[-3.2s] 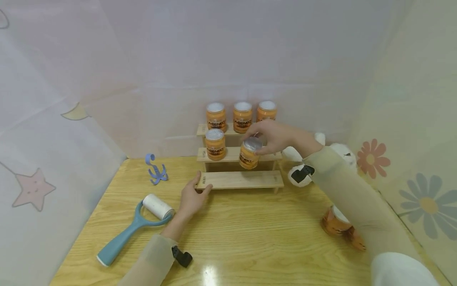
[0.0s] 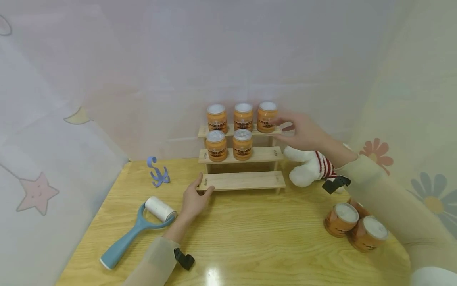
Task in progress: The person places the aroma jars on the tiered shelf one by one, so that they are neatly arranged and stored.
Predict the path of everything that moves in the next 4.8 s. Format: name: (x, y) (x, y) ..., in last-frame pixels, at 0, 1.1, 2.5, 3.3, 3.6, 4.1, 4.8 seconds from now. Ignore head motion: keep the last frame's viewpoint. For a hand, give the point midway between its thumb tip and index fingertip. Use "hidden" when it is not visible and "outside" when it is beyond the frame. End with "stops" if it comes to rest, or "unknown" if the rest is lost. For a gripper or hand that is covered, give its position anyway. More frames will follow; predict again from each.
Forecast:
orange aroma jar: (341, 220) (341, 220) (340, 220) (325, 198) (322, 189) (313, 173) (303, 160)
right hand: (266, 131) (323, 176) (331, 215) (319, 191) (315, 182) (309, 165) (297, 152)

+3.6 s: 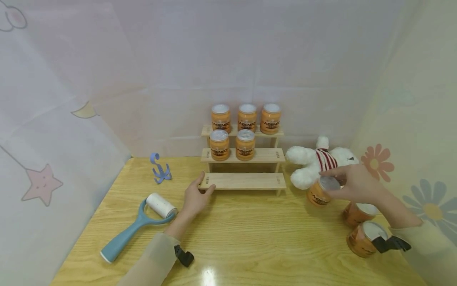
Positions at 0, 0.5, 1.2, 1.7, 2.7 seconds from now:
orange aroma jar: (323, 191) (315, 175) (305, 162) (293, 153) (275, 146)
right hand: (316, 185) (311, 168) (299, 154) (286, 144) (265, 138)

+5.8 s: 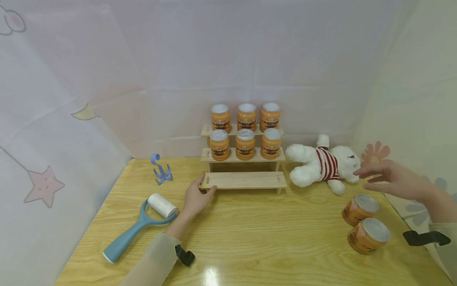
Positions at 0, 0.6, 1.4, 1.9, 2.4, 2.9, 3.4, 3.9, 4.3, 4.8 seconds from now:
orange aroma jar: (360, 210) (360, 210) (354, 201) (334, 179) (308, 171) (282, 167) (259, 167) (238, 167) (228, 170) (223, 172)
right hand: (352, 180) (356, 198) (352, 194) (330, 174) (304, 164) (277, 159) (252, 161) (229, 161) (219, 164) (214, 166)

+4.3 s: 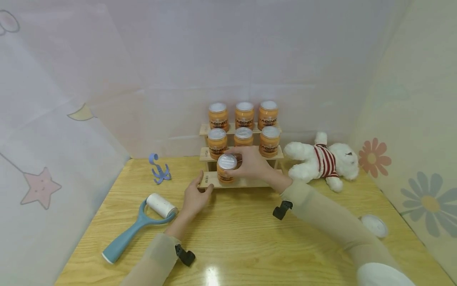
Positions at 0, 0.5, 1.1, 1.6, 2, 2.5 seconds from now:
right hand: (218, 163) (213, 165) (210, 165) (209, 164) (214, 164) (244, 142)

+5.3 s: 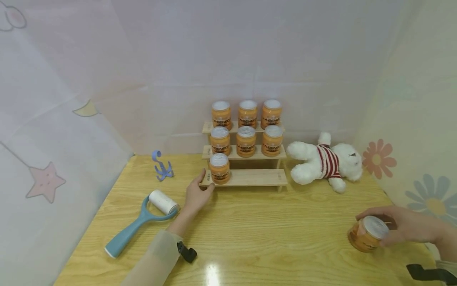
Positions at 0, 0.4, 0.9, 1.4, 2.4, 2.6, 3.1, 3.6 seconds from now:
orange aroma jar: (368, 234) (352, 214) (325, 198) (312, 192) (279, 174) (273, 170) (264, 168) (250, 171)
right hand: (361, 225) (345, 209) (319, 195) (304, 189) (274, 168) (269, 163) (256, 162) (244, 164)

